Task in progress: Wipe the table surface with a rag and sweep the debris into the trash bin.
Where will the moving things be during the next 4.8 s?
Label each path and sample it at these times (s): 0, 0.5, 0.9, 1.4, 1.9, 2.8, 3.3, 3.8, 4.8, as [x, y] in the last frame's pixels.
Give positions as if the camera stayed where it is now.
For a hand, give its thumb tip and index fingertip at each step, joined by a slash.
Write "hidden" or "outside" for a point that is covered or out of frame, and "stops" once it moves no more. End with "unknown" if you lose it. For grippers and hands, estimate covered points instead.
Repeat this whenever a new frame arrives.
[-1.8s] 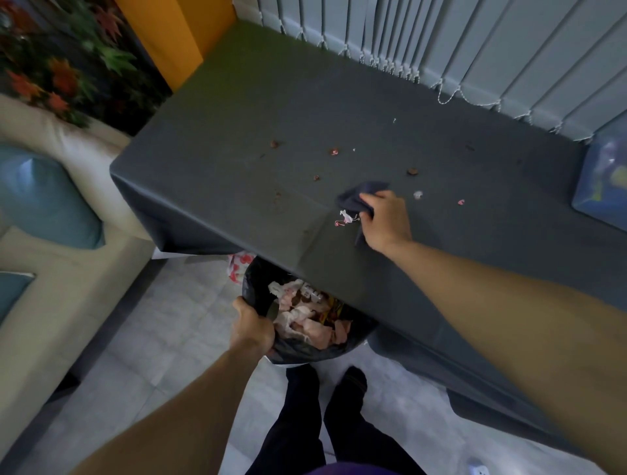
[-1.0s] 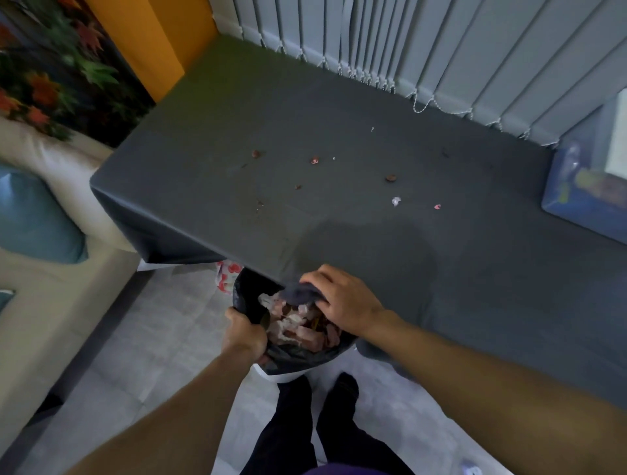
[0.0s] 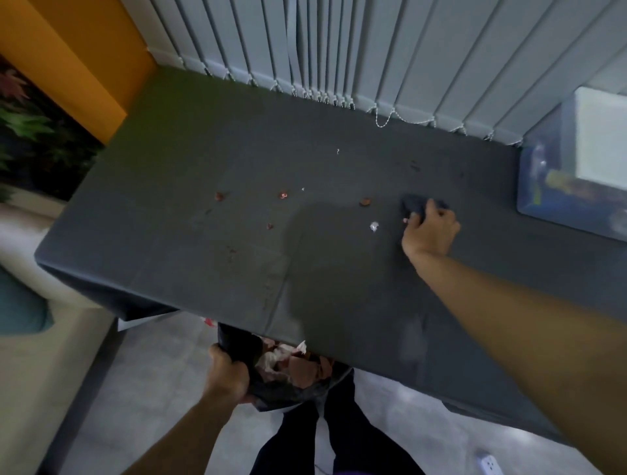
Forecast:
dark blue-grey rag: [417, 207] [371, 190] [354, 160] [312, 187] [290, 181] [205, 199] [271, 188] [308, 158] [273, 233]
trash bin with black liner: [286, 368] [288, 366] [287, 364] [284, 364] [278, 362] [252, 356] [258, 357] [261, 357] [267, 359]
left hand: [234, 370]/[232, 353] [235, 367]/[233, 351] [231, 366]/[230, 347] [228, 367]/[230, 347] [222, 370]/[224, 351] [203, 372]/[203, 349] [210, 373]/[208, 348] [212, 370]/[213, 348] [223, 378]/[221, 354]
right hand: [417, 213]/[431, 203] [375, 199]/[376, 184] [358, 167]/[363, 154] [325, 178]/[315, 177] [301, 179]/[292, 171] [224, 199]/[206, 200] [286, 184]/[272, 185] [323, 148]/[313, 146] [295, 235]/[270, 224]

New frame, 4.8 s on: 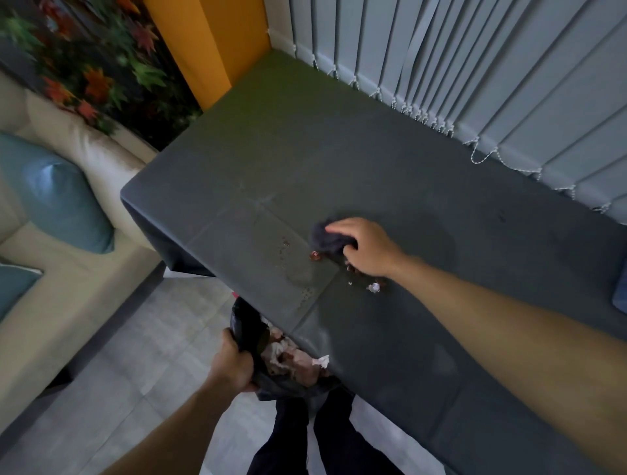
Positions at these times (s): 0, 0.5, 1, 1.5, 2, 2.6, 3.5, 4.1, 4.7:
dark blue-grey rag: [330, 239] [328, 271] [380, 256] [359, 285] [298, 408] [296, 408] [311, 352] [362, 317] [288, 404]
trash bin with black liner: [285, 358] [295, 371] [301, 377] [303, 383] [290, 391] [286, 391] [291, 392] [296, 392] [286, 391]
small white paper wad: [373, 288] [373, 288] [373, 288] [352, 314] hidden hidden hidden hidden hidden
left hand: [241, 361]/[245, 337] [248, 378]/[252, 354] [255, 386]/[256, 360] [256, 394]/[254, 371] [258, 404]/[254, 385] [249, 404]/[244, 384] [246, 400]/[242, 379] [245, 398]/[241, 379] [244, 395]/[241, 376]
right hand: [351, 248]/[330, 229] [351, 266]/[329, 266] [389, 269]/[379, 254] [372, 298]/[361, 277] [316, 403]/[307, 380] [315, 399]/[316, 383] [314, 376]/[306, 350] [377, 335]/[379, 307] [301, 402]/[306, 397]

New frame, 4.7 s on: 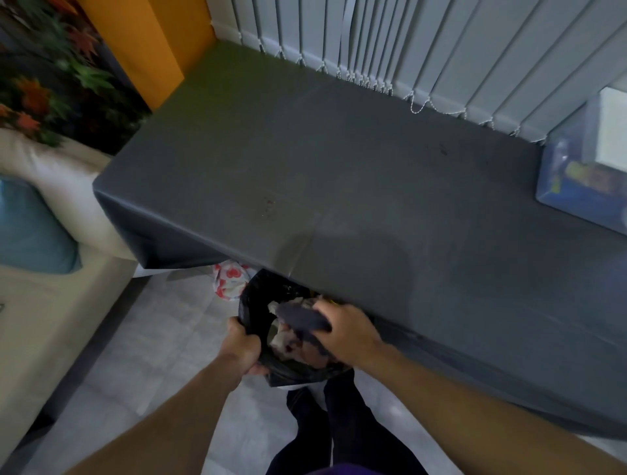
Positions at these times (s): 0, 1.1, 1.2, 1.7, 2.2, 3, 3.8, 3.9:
dark blue-grey rag: [304, 319] [329, 249] [313, 285] [365, 240] [361, 304] [345, 233] [376, 194] [383, 196]
trash bin with black liner: [296, 329] [305, 326] [303, 326] [322, 333] [346, 352] [311, 325] [310, 333] [303, 335]
left hand: [259, 340]/[252, 327] [257, 340]/[251, 325] [256, 339]/[250, 324] [273, 346]/[270, 329] [297, 355]/[292, 339] [261, 346]/[256, 326] [262, 371]/[258, 350] [255, 376]/[250, 356]
right hand: [313, 325]/[316, 322] [339, 262]/[332, 250] [326, 296]/[316, 285] [379, 253]/[370, 240] [372, 299]/[362, 295] [345, 248]/[335, 233] [350, 222]/[353, 195] [335, 231]/[331, 206]

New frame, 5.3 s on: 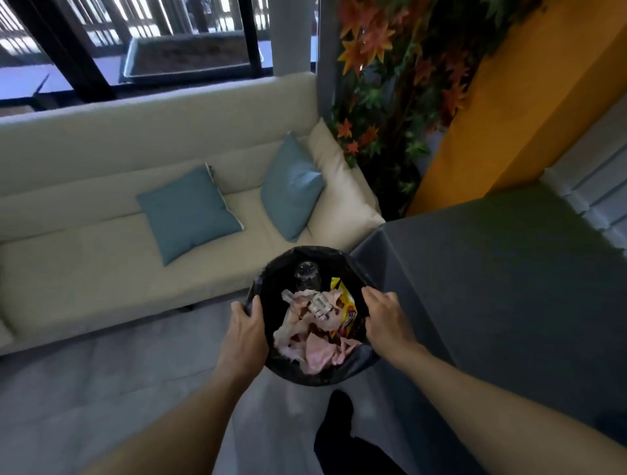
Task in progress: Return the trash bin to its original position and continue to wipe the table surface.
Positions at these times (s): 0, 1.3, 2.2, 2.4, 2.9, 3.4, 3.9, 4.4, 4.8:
left hand: [258, 333]/[258, 301] [279, 326]/[275, 303] [286, 306]/[284, 292] [291, 280]/[285, 268] [312, 217]/[304, 201] [404, 205]/[400, 180] [549, 288]/[557, 256] outside [613, 368]/[616, 337]
right hand: [378, 312]/[364, 287] [337, 316]/[335, 294] [314, 304]/[322, 291] [309, 280]/[320, 270] [335, 219]/[347, 207] [438, 220]/[457, 212] [608, 328]/outside outside [624, 432]/outside

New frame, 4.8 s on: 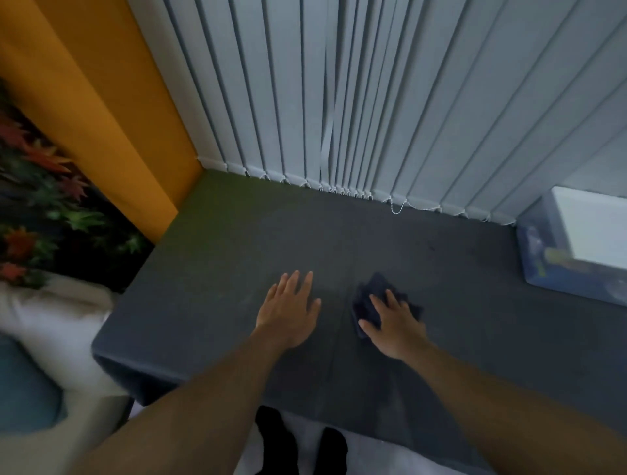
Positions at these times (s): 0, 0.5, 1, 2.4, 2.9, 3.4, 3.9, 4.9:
dark blue-grey rag: [380, 304] [301, 267] [252, 245] [213, 212] [219, 234] [199, 272] [202, 280] [259, 287]
left hand: [317, 297]/[307, 268] [245, 271]/[237, 249] [192, 256]/[183, 242] [194, 259]/[183, 243] [187, 261]/[177, 243] [164, 298]/[156, 283] [164, 300]/[155, 283] [209, 287]/[204, 269]
right hand: [360, 319]/[372, 295] [306, 276]/[306, 261] [249, 259]/[253, 243] [217, 219]/[214, 213] [224, 243]/[219, 233] [206, 278]/[198, 269] [212, 282]/[204, 274] [268, 296]/[265, 283]

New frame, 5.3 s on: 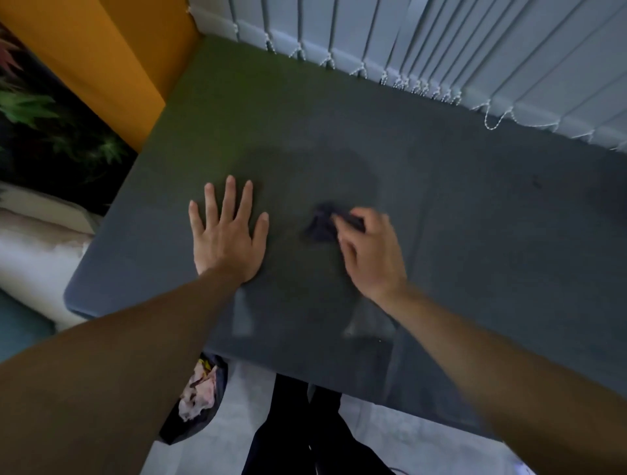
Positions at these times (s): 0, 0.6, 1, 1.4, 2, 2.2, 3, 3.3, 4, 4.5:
dark blue-grey rag: [330, 223] [316, 187] [315, 118] [320, 81] [300, 162] [338, 151] [332, 214] [320, 249] [319, 312] [349, 298]
left hand: [262, 215]/[243, 182] [267, 169]/[249, 138] [267, 170]/[250, 139] [267, 170]/[250, 139] [265, 172]/[250, 143] [261, 185]/[248, 158] [263, 243]/[252, 210] [264, 241]/[253, 209] [280, 253]/[279, 222] [321, 225]/[321, 193]
right hand: [344, 232]/[336, 214] [325, 201]/[320, 183] [322, 131]/[319, 119] [325, 94]/[323, 92] [315, 174]/[308, 162] [347, 165]/[345, 150] [346, 228]/[342, 210] [339, 257]/[330, 238] [326, 334]/[321, 310] [359, 318]/[352, 297]

